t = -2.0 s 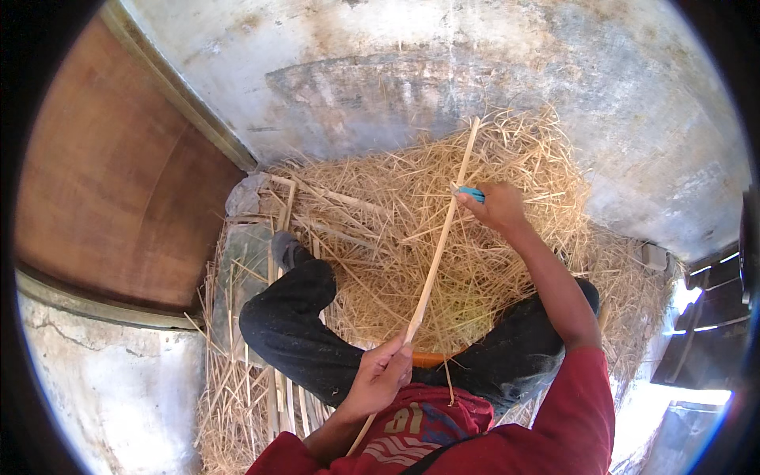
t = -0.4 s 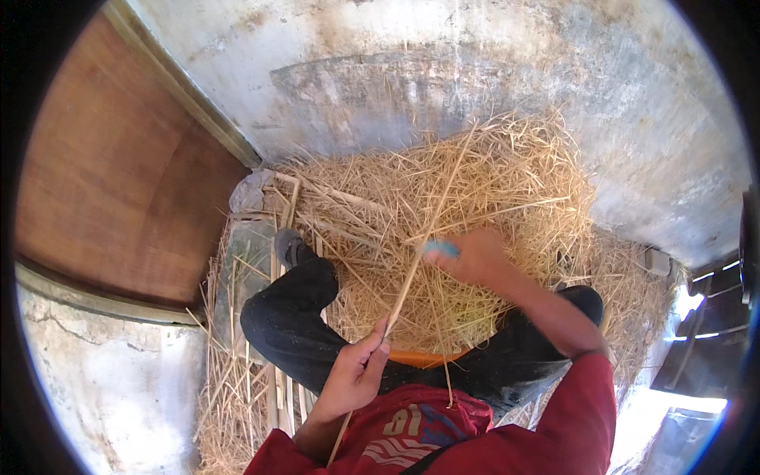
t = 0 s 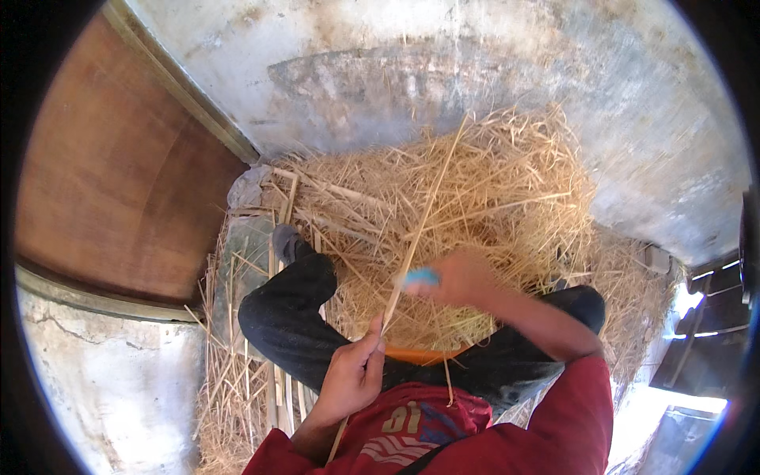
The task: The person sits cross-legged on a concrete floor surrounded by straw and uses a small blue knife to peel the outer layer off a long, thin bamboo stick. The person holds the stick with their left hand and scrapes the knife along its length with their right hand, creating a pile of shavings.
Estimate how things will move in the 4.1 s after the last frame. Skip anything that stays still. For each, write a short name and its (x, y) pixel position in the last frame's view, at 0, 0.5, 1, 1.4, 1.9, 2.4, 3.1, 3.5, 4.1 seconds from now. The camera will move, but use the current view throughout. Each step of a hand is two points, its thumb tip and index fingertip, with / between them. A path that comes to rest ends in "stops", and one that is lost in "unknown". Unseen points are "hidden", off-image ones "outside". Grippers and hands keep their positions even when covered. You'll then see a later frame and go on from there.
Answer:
long thin bamboo stick: (397, 291) (405, 293) (428, 309) (377, 293) (395, 289) (396, 290) (371, 283) (394, 272) (396, 268)
small blue knife: (420, 278) (470, 204) (527, 172) (448, 241) (414, 295) (422, 271) (445, 234) (423, 262) (430, 231)
left hand: (381, 349)/(382, 318) (385, 354)/(390, 324) (389, 382)/(396, 351) (357, 336)/(378, 336) (375, 329)/(385, 350) (374, 338)/(384, 361) (358, 324)/(368, 342) (380, 315)/(389, 335) (382, 322)/(390, 341)
right hand: (414, 275)/(442, 266) (447, 211)/(470, 224) (511, 157)/(524, 186) (432, 250)/(456, 250) (404, 316)/(435, 292) (411, 285)/(441, 264) (433, 243)/(467, 241) (413, 275)/(446, 262) (419, 248)/(454, 229)

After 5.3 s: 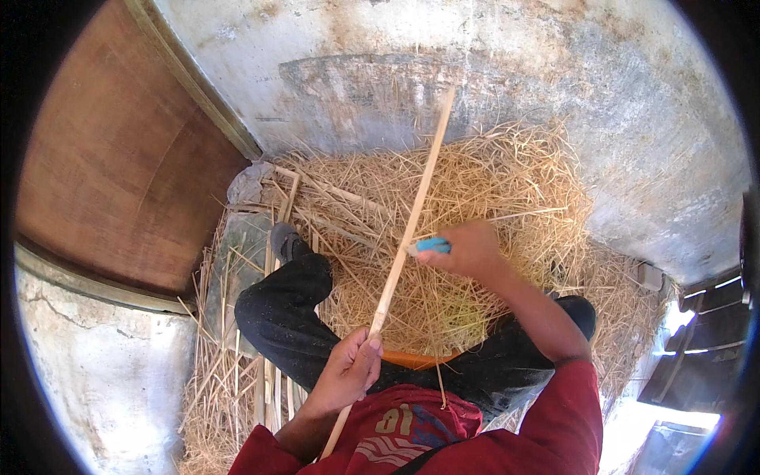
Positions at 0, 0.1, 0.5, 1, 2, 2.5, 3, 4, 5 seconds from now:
long thin bamboo stick: (392, 283) (393, 282) (405, 286) (379, 310) (432, 312) (397, 303) (421, 266) (393, 283) (419, 293)
small blue knife: (431, 246) (434, 244) (462, 194) (536, 169) (520, 168) (548, 186) (451, 245) (432, 275) (476, 203)
left hand: (377, 337)/(382, 353) (376, 339)/(380, 354) (379, 358)/(382, 371) (356, 380)/(362, 388) (393, 386)/(393, 398) (372, 370)/(383, 372) (406, 316)/(417, 302) (380, 339)/(384, 313) (397, 357)/(396, 326)
right hand: (419, 267)/(453, 248) (420, 260)/(451, 245) (447, 201)/(474, 199) (521, 153)/(532, 183) (505, 163)/(522, 182) (532, 174)/(541, 195) (437, 265)/(466, 246) (422, 292)/(449, 273) (460, 210)/(484, 217)

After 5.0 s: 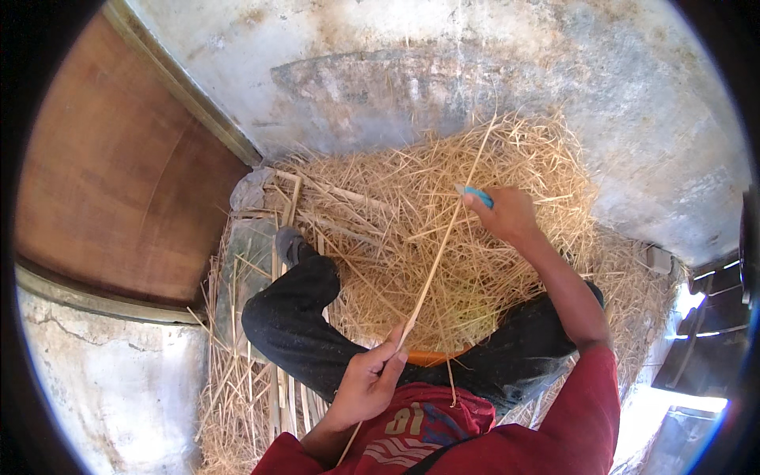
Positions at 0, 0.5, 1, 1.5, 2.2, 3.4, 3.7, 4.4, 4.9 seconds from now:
long thin bamboo stick: (424, 292) (412, 279) (430, 312) (401, 288) (443, 315) (410, 295) (433, 305) (407, 291) (417, 292)
small blue knife: (477, 196) (428, 288) (513, 177) (429, 260) (552, 149) (450, 225) (521, 152) (449, 223) (472, 178)
left hand: (404, 359)/(402, 327) (392, 350)/(393, 314) (399, 370)/(404, 343) (387, 347)/(387, 316) (389, 403)/(392, 375) (387, 366)/(390, 339) (394, 388)/(397, 359) (382, 357)/(389, 329) (391, 367)/(396, 339)
right hand: (461, 205)/(487, 210) (418, 307)/(448, 292) (479, 206)/(501, 217) (419, 277)/(455, 258) (543, 136)/(551, 167) (434, 239)/(466, 236) (503, 145)/(521, 168) (434, 235)/(464, 228) (459, 183)/(486, 189)

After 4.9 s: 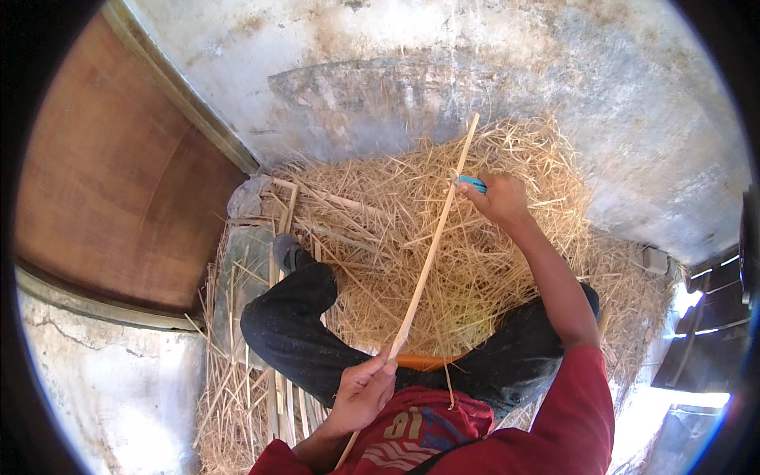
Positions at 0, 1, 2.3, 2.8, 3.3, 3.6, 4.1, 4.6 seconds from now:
long thin bamboo stick: (417, 294) (408, 282) (410, 279) (385, 269) (407, 278) (424, 292) (432, 310) (376, 296)
small blue knife: (471, 183) (443, 239) (429, 284) (444, 239) (432, 252) (476, 192) (526, 151) (470, 206)
left hand: (391, 369)/(396, 341) (387, 344)/(402, 325) (382, 348)/(406, 338) (363, 327)/(389, 319) (384, 333)/(406, 327) (391, 358)/(415, 351) (389, 383)/(409, 382) (360, 351)/(376, 343)
right hand: (458, 188)/(485, 195) (431, 250)/(458, 243) (422, 303)/(450, 280) (429, 261)/(453, 252) (421, 273)/(444, 256) (461, 200)/(478, 207) (511, 145)/(529, 164) (452, 207)/(478, 222)

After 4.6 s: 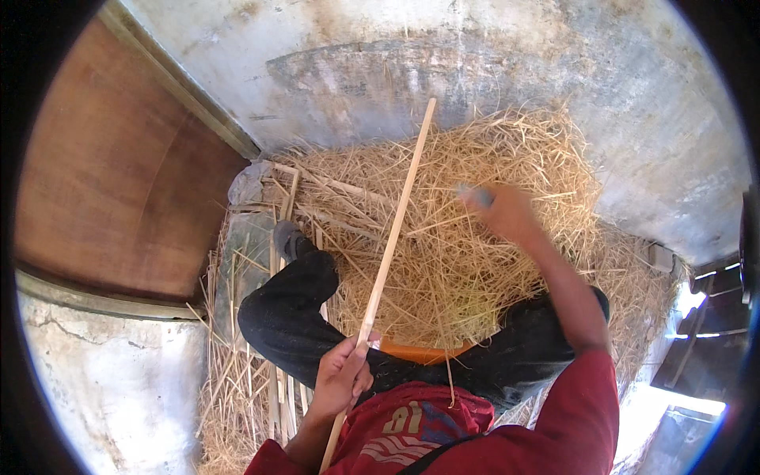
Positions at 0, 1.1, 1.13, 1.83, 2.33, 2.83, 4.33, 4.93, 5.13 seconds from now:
long thin bamboo stick: (378, 290) (423, 297) (431, 302) (390, 297) (397, 285) (413, 287) (404, 299) (400, 302) (395, 305)
small blue knife: (477, 196) (485, 183) (506, 168) (453, 234) (416, 293) (461, 207) (429, 278) (439, 255) (440, 256)
left hand: (360, 347)/(376, 339) (397, 370)/(413, 359) (402, 375)/(418, 365) (374, 362)/(380, 340) (382, 361)/(381, 325) (393, 364)/(391, 327) (386, 371)/(384, 333) (379, 375)/(379, 334) (375, 375)/(373, 334)
right hand: (458, 197)/(485, 213) (468, 180)/(484, 200) (489, 165)/(503, 188) (443, 237)/(468, 240) (409, 299)/(438, 278) (447, 216)/(478, 211) (425, 273)/(455, 262) (428, 264)/(450, 258) (418, 287)/(448, 271)

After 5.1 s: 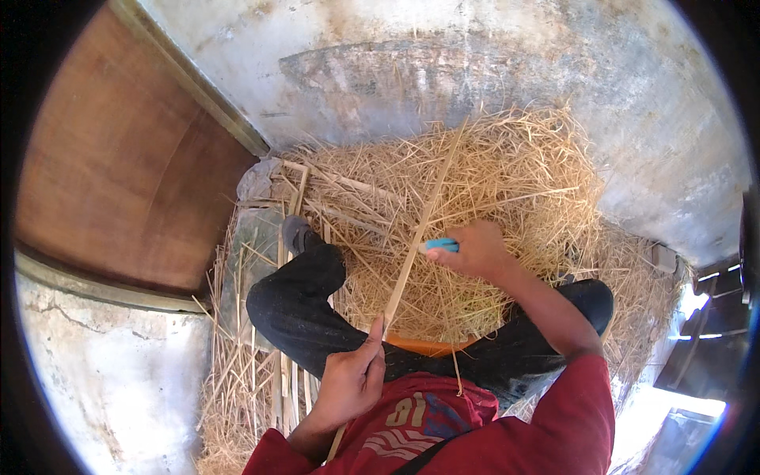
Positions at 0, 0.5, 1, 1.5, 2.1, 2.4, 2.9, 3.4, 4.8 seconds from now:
long thin bamboo stick: (398, 291) (413, 305) (374, 229) (266, 121) (364, 88) (302, 57) (310, 248) (319, 274) (398, 272)
small blue knife: (441, 246) (491, 168) (527, 155) (518, 175) (462, 218) (484, 188) (567, 159) (483, 213) (471, 242)
left hand: (378, 360)/(376, 319) (387, 378)/(390, 346) (358, 298)/(362, 268) (229, 47)/(275, 21) (317, 49)/(361, 38) (309, 69)/(321, 54) (282, 274)/(267, 247) (317, 371)/(335, 389) (363, 378)/(374, 394)
right hand: (420, 274)/(449, 261) (491, 158)/(506, 181) (512, 145)/(530, 171) (500, 167)/(517, 189) (441, 224)/(453, 217) (481, 195)/(486, 187) (570, 163)/(571, 150) (464, 227)/(476, 193) (461, 251)/(493, 243)

